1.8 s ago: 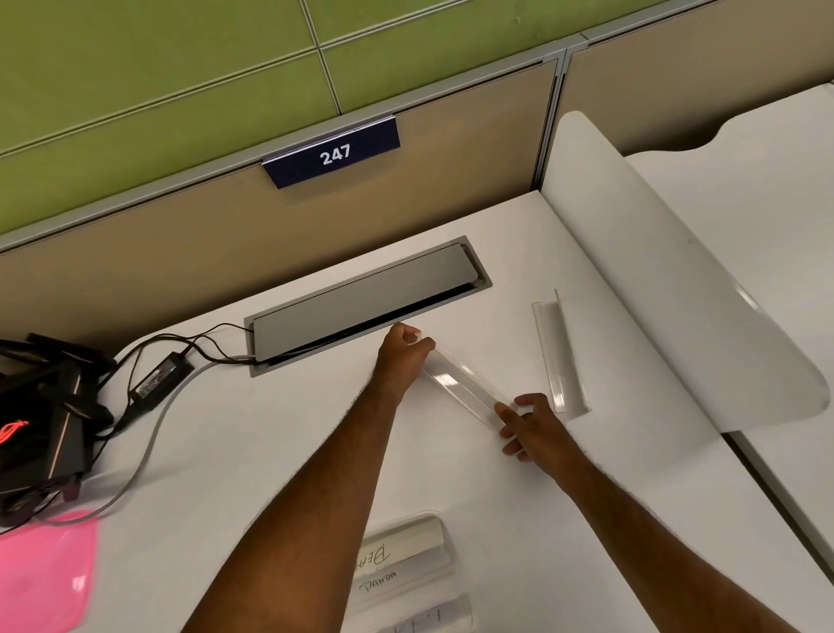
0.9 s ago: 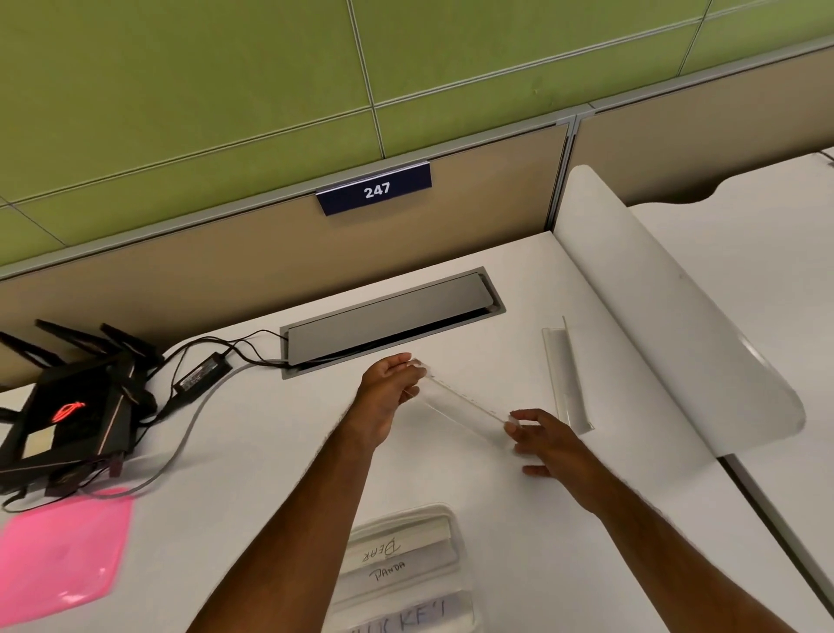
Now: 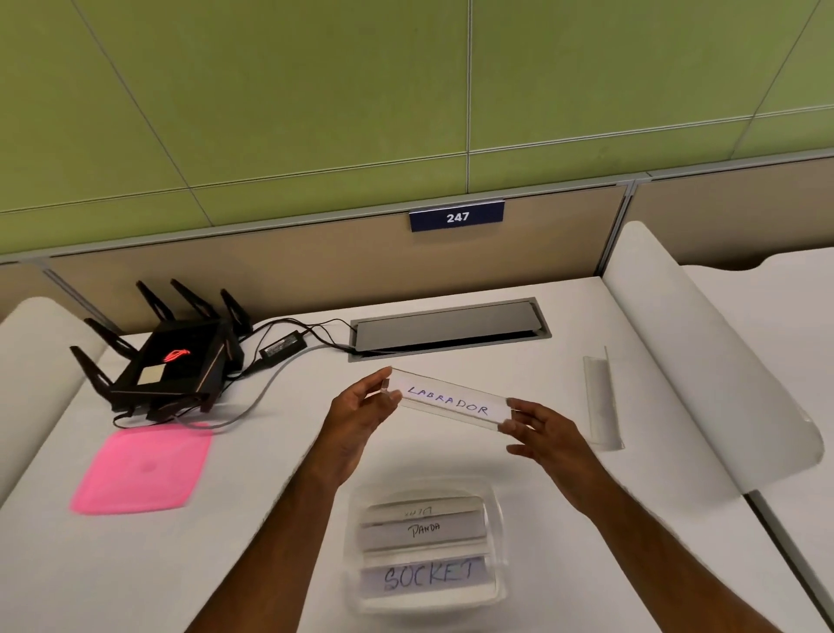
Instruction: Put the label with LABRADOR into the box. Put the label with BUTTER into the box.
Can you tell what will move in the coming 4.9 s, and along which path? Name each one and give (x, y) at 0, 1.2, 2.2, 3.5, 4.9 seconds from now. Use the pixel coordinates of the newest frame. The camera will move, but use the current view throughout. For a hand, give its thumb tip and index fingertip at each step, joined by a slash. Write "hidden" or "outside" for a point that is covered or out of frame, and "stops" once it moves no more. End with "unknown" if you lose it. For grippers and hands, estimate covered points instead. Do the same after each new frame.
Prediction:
LABRADOR label: (450, 401) (407, 478) (412, 523) (426, 575) (429, 576)
left hand: (401, 396)/(394, 373) (355, 502)/(342, 460) (360, 550)/(347, 500) (365, 565)/(371, 544) (533, 427)/(522, 405)
right hand: (505, 424)/(507, 402) (470, 490)/(474, 445) (475, 535)/(481, 491) (485, 545)/(473, 532) (589, 438)/(600, 437)

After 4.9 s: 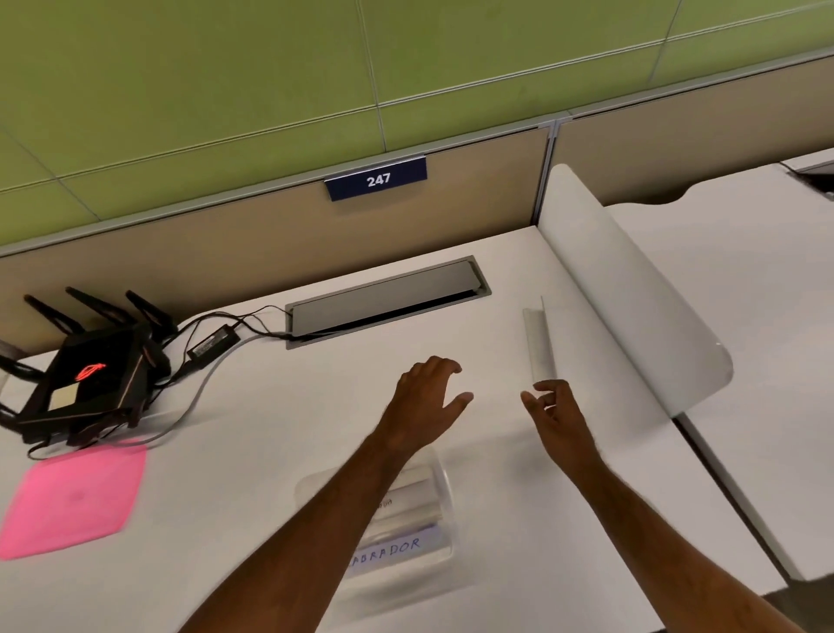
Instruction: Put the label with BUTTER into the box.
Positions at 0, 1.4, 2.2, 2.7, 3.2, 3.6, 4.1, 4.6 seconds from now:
BUTTER label: (540, 345) (545, 349) (542, 335) (509, 338) (450, 361) (404, 389) (373, 430) (368, 457)
left hand: (468, 391)/(457, 370) (553, 307)/(538, 300) (532, 289)/(522, 283) (482, 288)/(476, 282) (401, 326)/(398, 317) (343, 368)/(338, 360) (306, 440)/(299, 419) (312, 494)/(303, 456)
right hand: (525, 392)/(536, 389) (554, 365)/(564, 377) (540, 381)/(556, 379) (520, 391)/(537, 373) (483, 408)/(496, 381) (452, 426)/(465, 390) (429, 448)/(436, 411) (428, 464)/(429, 422)

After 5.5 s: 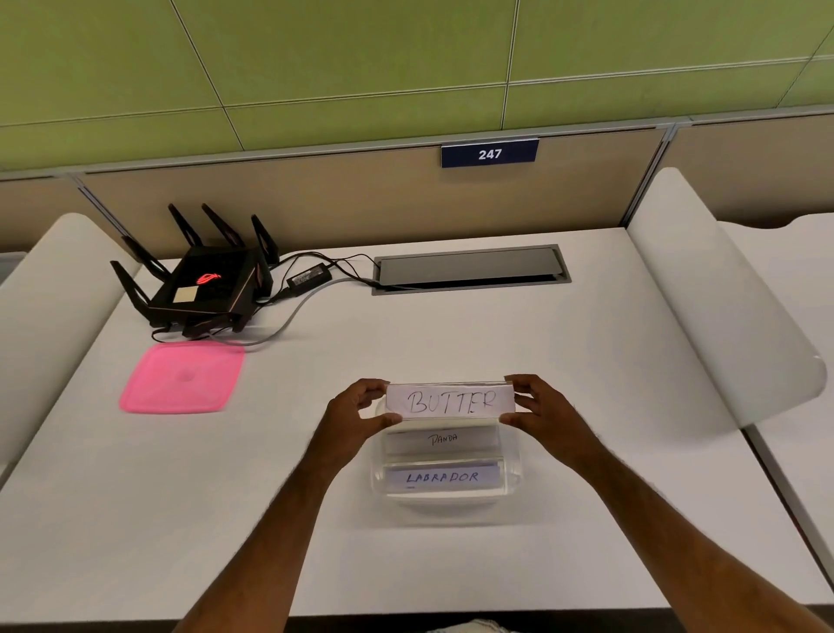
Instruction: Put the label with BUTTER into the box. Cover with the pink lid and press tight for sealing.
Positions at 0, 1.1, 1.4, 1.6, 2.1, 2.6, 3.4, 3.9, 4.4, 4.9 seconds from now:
BUTTER label: (451, 401) (448, 434) (445, 437) (445, 437) (442, 435) (422, 437) stops
pink plastic lid: (184, 377) (184, 377) (184, 377) (184, 377) (184, 377) (184, 377) (184, 377) (184, 377) (184, 377) (201, 386)
left hand: (403, 417)/(388, 386) (397, 439)/(389, 428) (395, 433)/(389, 430) (394, 433)/(390, 431) (387, 423)/(390, 426) (390, 419)/(392, 414) (287, 410)/(278, 387) (224, 400)/(209, 382) (184, 381)/(164, 373) (160, 369)/(135, 369)
right hand: (502, 420)/(505, 385) (499, 422)/(491, 406) (498, 423)/(491, 413) (498, 424)/(491, 414) (495, 421)/(490, 411) (487, 423)/(494, 414) (360, 368)/(372, 358) (287, 368)/(302, 365) (231, 375)/(250, 367) (218, 382)/(245, 368)

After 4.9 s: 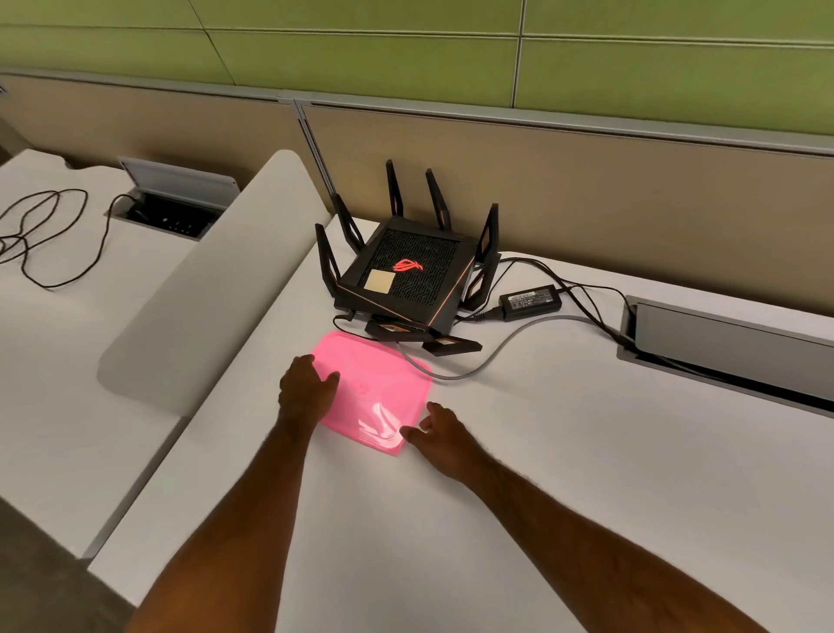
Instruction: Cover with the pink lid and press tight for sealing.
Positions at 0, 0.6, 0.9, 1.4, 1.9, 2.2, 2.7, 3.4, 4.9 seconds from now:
pink plastic lid: (366, 390) (355, 405) (352, 415) (382, 423) (477, 471) (574, 514) (720, 582) outside outside
left hand: (338, 373)/(311, 360) (324, 378)/(291, 378) (311, 380)/(274, 381) (319, 388)/(286, 389) (352, 436)/(355, 409) (447, 460)/(439, 456) (587, 545)/(556, 506) (659, 620)/(650, 601) outside
right hand: (402, 425)/(428, 404) (387, 428)/(415, 415) (397, 437)/(418, 425) (454, 465)/(468, 443) (631, 513)/(588, 508) (729, 561)/(689, 570) outside outside outside

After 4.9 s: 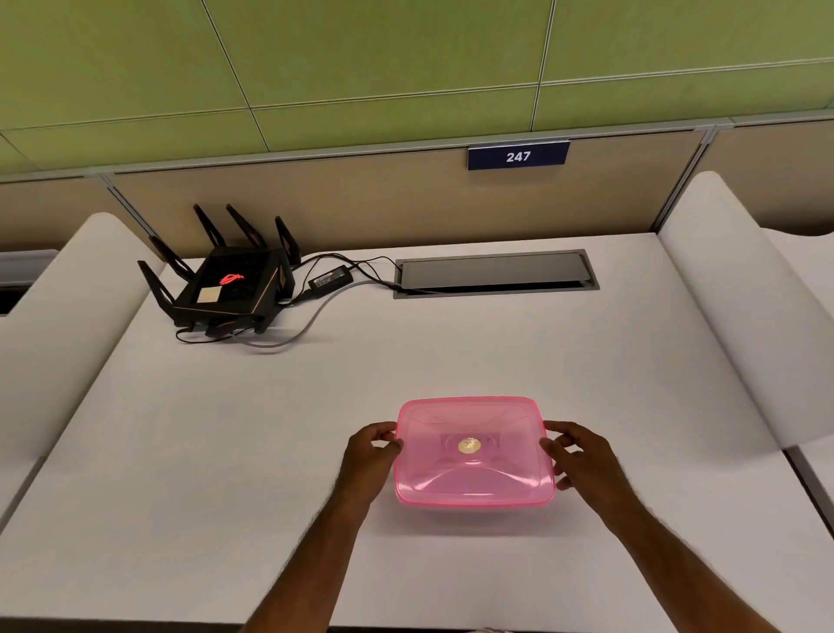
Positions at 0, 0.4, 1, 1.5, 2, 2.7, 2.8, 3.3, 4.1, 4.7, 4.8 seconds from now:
left hand: (397, 443)/(396, 425) (394, 447)/(397, 427) (395, 446)/(397, 426) (408, 427)/(404, 388) (442, 421)/(416, 388) (444, 423)/(416, 390) (443, 423)/(416, 390) (441, 424)/(417, 390) (412, 460)/(395, 457) (413, 485)/(403, 500) (412, 487)/(403, 499)
right hand: (544, 443)/(541, 427) (545, 438)/(550, 413) (509, 414)/(512, 389) (508, 417)/(517, 384) (497, 425)/(509, 389) (491, 433)/(510, 393) stops

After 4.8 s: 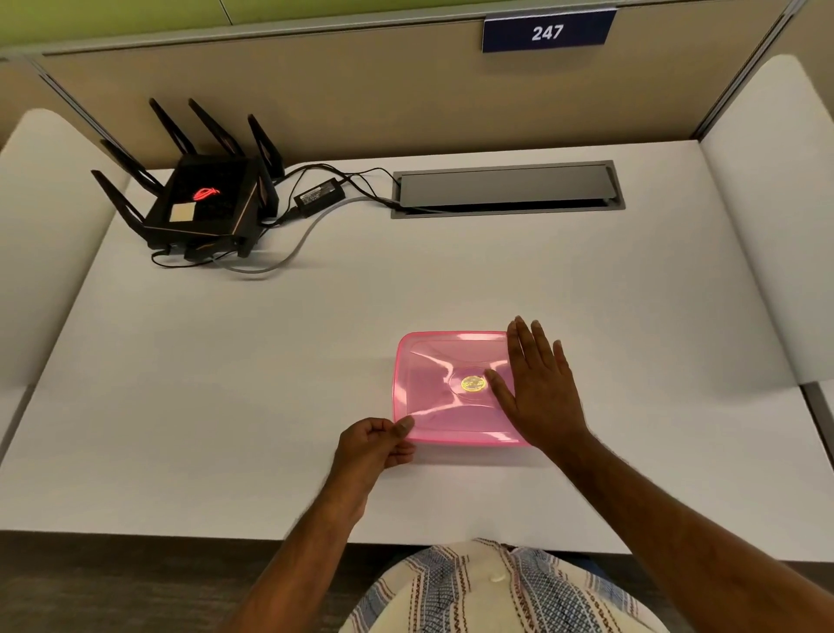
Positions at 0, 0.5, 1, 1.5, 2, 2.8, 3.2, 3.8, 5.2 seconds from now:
left hand: (412, 423)/(403, 432) (410, 425)/(403, 433) (406, 336)/(405, 341) (406, 318)/(407, 337) (403, 315)/(403, 334) (408, 316)/(411, 326) (417, 311)/(409, 332) (412, 315)/(398, 343) (408, 395)/(399, 424)
right hand: (493, 370)/(518, 326) (493, 371)/(517, 328) (492, 371)/(517, 328) (493, 371)/(517, 327) (491, 370)/(515, 327) (490, 371)/(515, 327) (490, 369)/(515, 325) (525, 306)/(536, 332) (546, 384)/(561, 398)

